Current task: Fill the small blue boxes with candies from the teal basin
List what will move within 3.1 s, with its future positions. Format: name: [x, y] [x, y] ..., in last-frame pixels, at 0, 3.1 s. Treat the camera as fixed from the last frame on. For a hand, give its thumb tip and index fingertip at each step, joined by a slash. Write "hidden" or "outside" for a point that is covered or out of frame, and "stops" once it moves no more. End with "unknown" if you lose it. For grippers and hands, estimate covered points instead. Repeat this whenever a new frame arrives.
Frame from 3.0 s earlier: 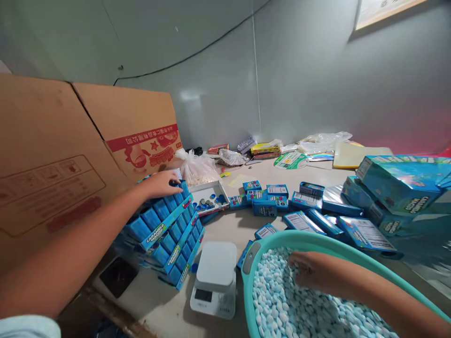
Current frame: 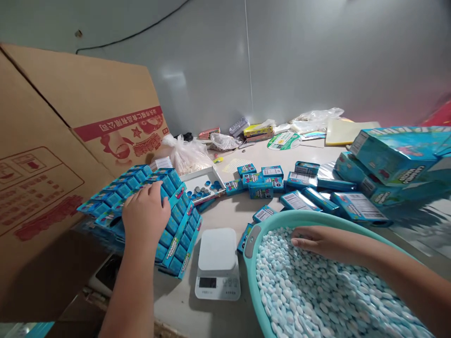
left hand: [165, 197]/[162, 181] [142, 214]/[132, 209]
right hand: [291, 241]/[297, 248] [298, 250]/[294, 246]

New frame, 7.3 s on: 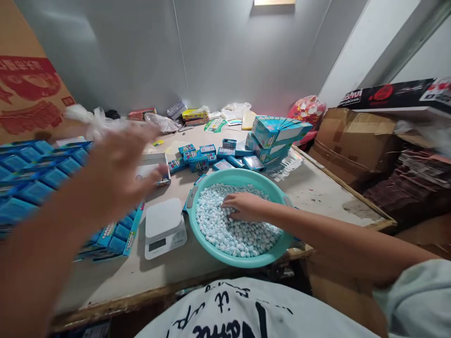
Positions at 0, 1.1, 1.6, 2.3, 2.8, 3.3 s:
left hand: [169, 170]/[159, 135] [224, 223]/[217, 207] [220, 209]/[215, 200] [224, 202]/[225, 199] [237, 231]/[241, 231] [222, 202]/[222, 203]
right hand: [229, 216]/[220, 207] [236, 220]/[239, 204] [238, 203]/[241, 194] [230, 213]/[225, 204] [248, 225]/[244, 226] [239, 199]/[235, 193]

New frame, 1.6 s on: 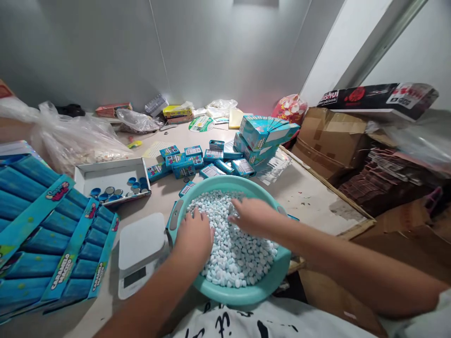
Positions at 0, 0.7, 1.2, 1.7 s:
left hand: [210, 225]/[204, 213] [215, 217]/[215, 211] [231, 254]/[235, 252] [211, 218]/[212, 217]
right hand: [229, 217]/[233, 203] [222, 229]/[215, 218] [242, 243]/[237, 242] [231, 212]/[226, 204]

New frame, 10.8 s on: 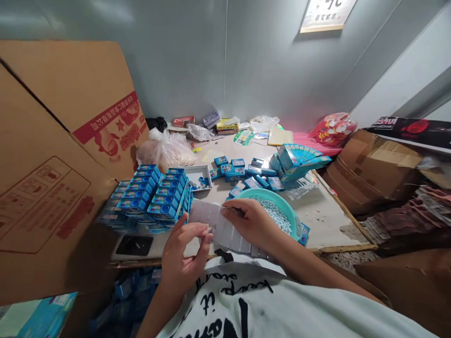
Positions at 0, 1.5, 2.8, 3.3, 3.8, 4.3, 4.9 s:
sheet of seal stickers: [224, 229] [222, 238] [215, 207] [212, 213] stops
clear seal sticker strip: hidden hidden [175, 219] [184, 204] [181, 208] [184, 210] [174, 210]
left hand: [206, 236]/[208, 230] [193, 228]/[199, 224] [182, 224]/[161, 198] [185, 211]/[180, 201] [187, 212]/[177, 201] [190, 216]/[175, 199] [166, 210]/[170, 213]
right hand: [222, 211]/[221, 218] [204, 209]/[203, 216] [169, 219]/[169, 217] [183, 194]/[184, 202] [184, 196]/[182, 199] [180, 205]/[184, 207] [182, 202]/[187, 206]

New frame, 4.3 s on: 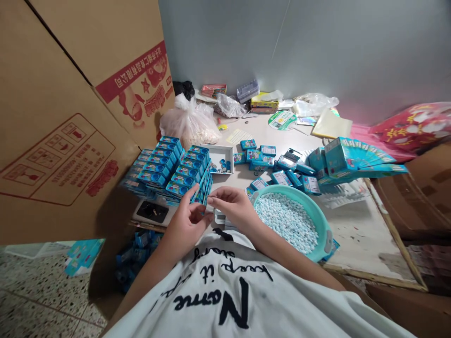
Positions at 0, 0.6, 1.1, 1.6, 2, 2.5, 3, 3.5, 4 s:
clear seal sticker strip: [207, 204] [196, 200] [198, 200] [189, 198] [184, 192] [184, 190] [192, 204] [175, 190] [176, 191]
left hand: [214, 213]/[197, 186] [188, 199]/[190, 200] [188, 200]/[190, 202] [182, 192]/[181, 197] [178, 185]/[176, 190] [177, 183]/[176, 189] [175, 184]/[174, 188] [164, 190]/[175, 187] [170, 186]/[173, 192]
right hand: [205, 201]/[209, 201] [207, 194]/[211, 199] [206, 194]/[209, 199] [197, 196]/[201, 201] [192, 192]/[195, 196] [191, 190]/[195, 195] [187, 198]/[196, 203] [180, 188]/[185, 194] [180, 190]/[186, 195]

